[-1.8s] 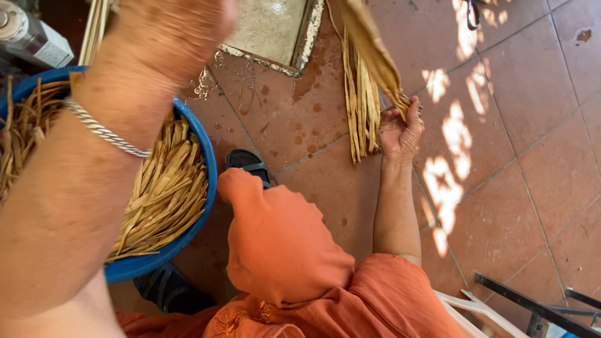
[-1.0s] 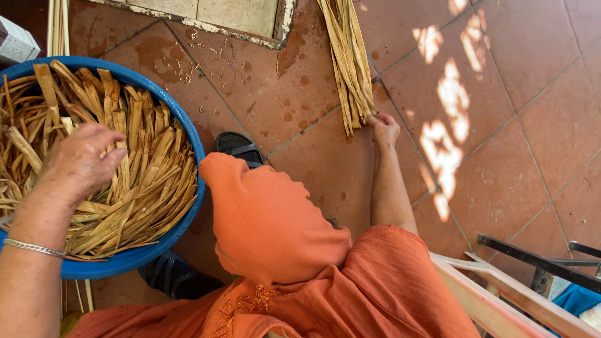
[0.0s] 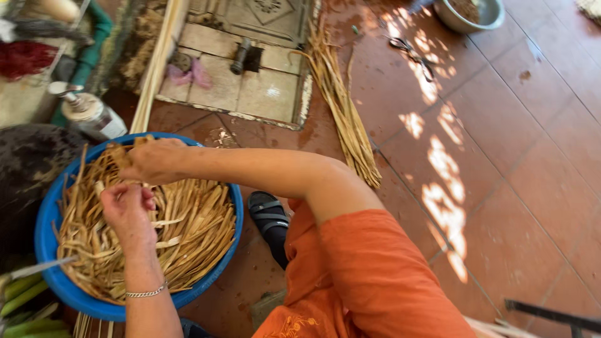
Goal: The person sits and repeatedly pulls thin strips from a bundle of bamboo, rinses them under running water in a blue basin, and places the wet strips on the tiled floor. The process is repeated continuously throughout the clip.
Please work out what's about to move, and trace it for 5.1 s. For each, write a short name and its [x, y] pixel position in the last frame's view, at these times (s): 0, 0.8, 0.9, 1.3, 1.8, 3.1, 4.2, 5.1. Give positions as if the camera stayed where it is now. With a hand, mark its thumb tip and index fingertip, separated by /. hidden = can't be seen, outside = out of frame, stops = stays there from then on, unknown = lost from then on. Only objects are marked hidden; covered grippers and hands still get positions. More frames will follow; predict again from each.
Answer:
bunch of long tan bamboo strips: hidden hidden hidden [177, 103] [225, 89] [118, 129] [125, 206] [142, 207]
left hand: [137, 183]/[131, 185] [92, 160]/[113, 160] [97, 156]/[118, 162] [183, 143]/[192, 152] [179, 205]/[180, 210] [127, 179]/[122, 182] [100, 224]/[95, 220] [143, 221]/[149, 221]
right hand: [123, 171]/[138, 166] [51, 137]/[63, 155] [51, 136]/[63, 153] [77, 74]/[79, 96] outside [122, 122]/[122, 117] [157, 192]/[147, 196] [154, 192]/[155, 192]

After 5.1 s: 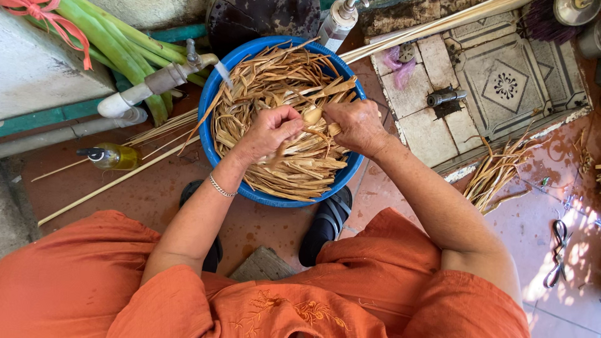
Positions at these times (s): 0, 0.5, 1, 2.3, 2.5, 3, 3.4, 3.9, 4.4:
bunch of long tan bamboo strips: [313, 115] [313, 102] [306, 102] [366, 27] [383, 33] [435, 55] [448, 73] [458, 104] [466, 155]
left hand: [303, 123]/[302, 127] [309, 107]/[315, 91] [306, 103]/[308, 100] [364, 39]/[375, 47] [384, 38]/[387, 61] [411, 81]/[405, 100] [403, 108]/[397, 127] [383, 148]/[378, 155] [361, 190]/[352, 192]
right hand: [330, 116]/[331, 117] [323, 112]/[326, 104] [323, 118]/[320, 109] [376, 23]/[356, 17] [400, 5]/[381, 13] outside unknown

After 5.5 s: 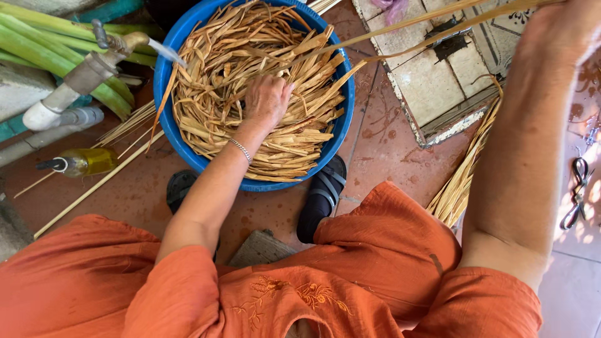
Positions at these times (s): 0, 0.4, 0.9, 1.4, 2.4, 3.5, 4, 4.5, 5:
bunch of long tan bamboo strips: [432, 26] [431, 39] [344, 15] [354, 8] [437, 69] [417, 96] [375, 29] [424, 24] [335, 79]
left hand: [293, 89]/[280, 92] [293, 94]/[289, 91] [331, 37]/[335, 40] [339, 34]/[342, 62] [302, 131]/[297, 135] [313, 56]/[314, 49] [323, 60]/[319, 38] [327, 41]/[333, 34] [289, 54]/[291, 45]
right hand: outside outside outside outside outside outside [358, 20]/[360, 21] outside [339, 80]/[337, 81]

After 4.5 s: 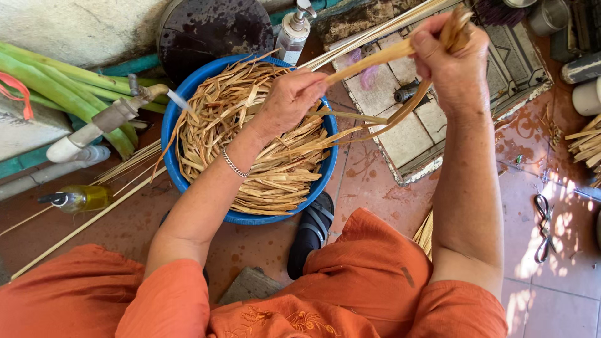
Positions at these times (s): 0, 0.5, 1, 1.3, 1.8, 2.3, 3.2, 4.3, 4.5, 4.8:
bunch of long tan bamboo strips: [399, 80] [328, 121] [303, 112] [297, 119] [299, 127] [299, 129] [330, 83] [396, 69] [426, 85] [431, 109]
left hand: [322, 91]/[326, 85] [290, 100]/[292, 93] [279, 117]/[278, 118] [274, 120]/[271, 116] [290, 144]/[294, 119] [293, 139]/[293, 122] [282, 121]/[286, 116] [393, 72]/[386, 83] [414, 96]/[404, 103] [413, 128]/[405, 128]
right hand: [413, 37]/[413, 39] [331, 122]/[329, 123] [317, 121]/[315, 112] [310, 127]/[308, 120] [304, 131]/[298, 117] [302, 133]/[296, 120] [363, 45]/[355, 53] [440, 15]/[431, 24] [501, 25]/[485, 29] [525, 55]/[514, 54]

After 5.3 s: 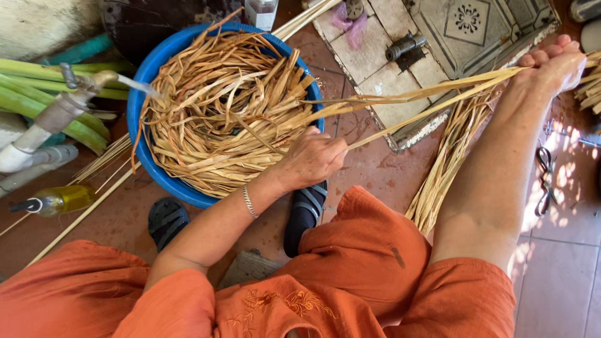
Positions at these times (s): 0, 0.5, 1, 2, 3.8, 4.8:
bunch of long tan bamboo strips: [413, 106] [412, 110] [429, 58] hidden [327, 55] [440, 177]
gray metal tap handle: [69, 75] [69, 75] [69, 75] [69, 75] [103, 66] hidden
left hand: [342, 154]/[336, 155] [291, 168]/[285, 169] [310, 144]/[285, 69] [196, 128]/[222, 104] [156, 92]/[140, 89] [357, 253]/[354, 218]
right hand: [570, 50]/[563, 45] [600, 71]/[589, 66] [597, 5]/[573, 11] [267, 129]/[239, 114] [534, 50]/[524, 54] [456, 232]/[457, 229]

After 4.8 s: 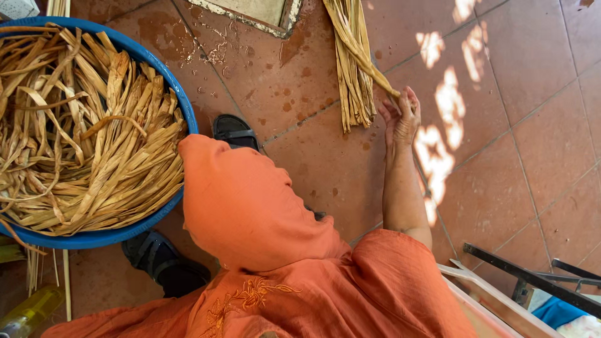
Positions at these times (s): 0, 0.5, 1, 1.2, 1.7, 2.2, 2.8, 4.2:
bunch of long tan bamboo strips: [355, 49] [344, 49] outside outside outside outside outside hidden
thin tan bamboo strip: hidden hidden hidden hidden hidden [132, 107] outside outside
left hand: [250, 234]/[237, 194] [245, 181]/[238, 160] outside outside [107, 143]/[120, 116] [99, 156]/[100, 150] outside [88, 104]/[111, 129]
right hand: [405, 95]/[407, 89] [364, 100]/[369, 94] [352, 65]/[355, 60] [265, 46]/[261, 36] [161, 68]/[137, 71] [131, 72]/[123, 67] outside outside

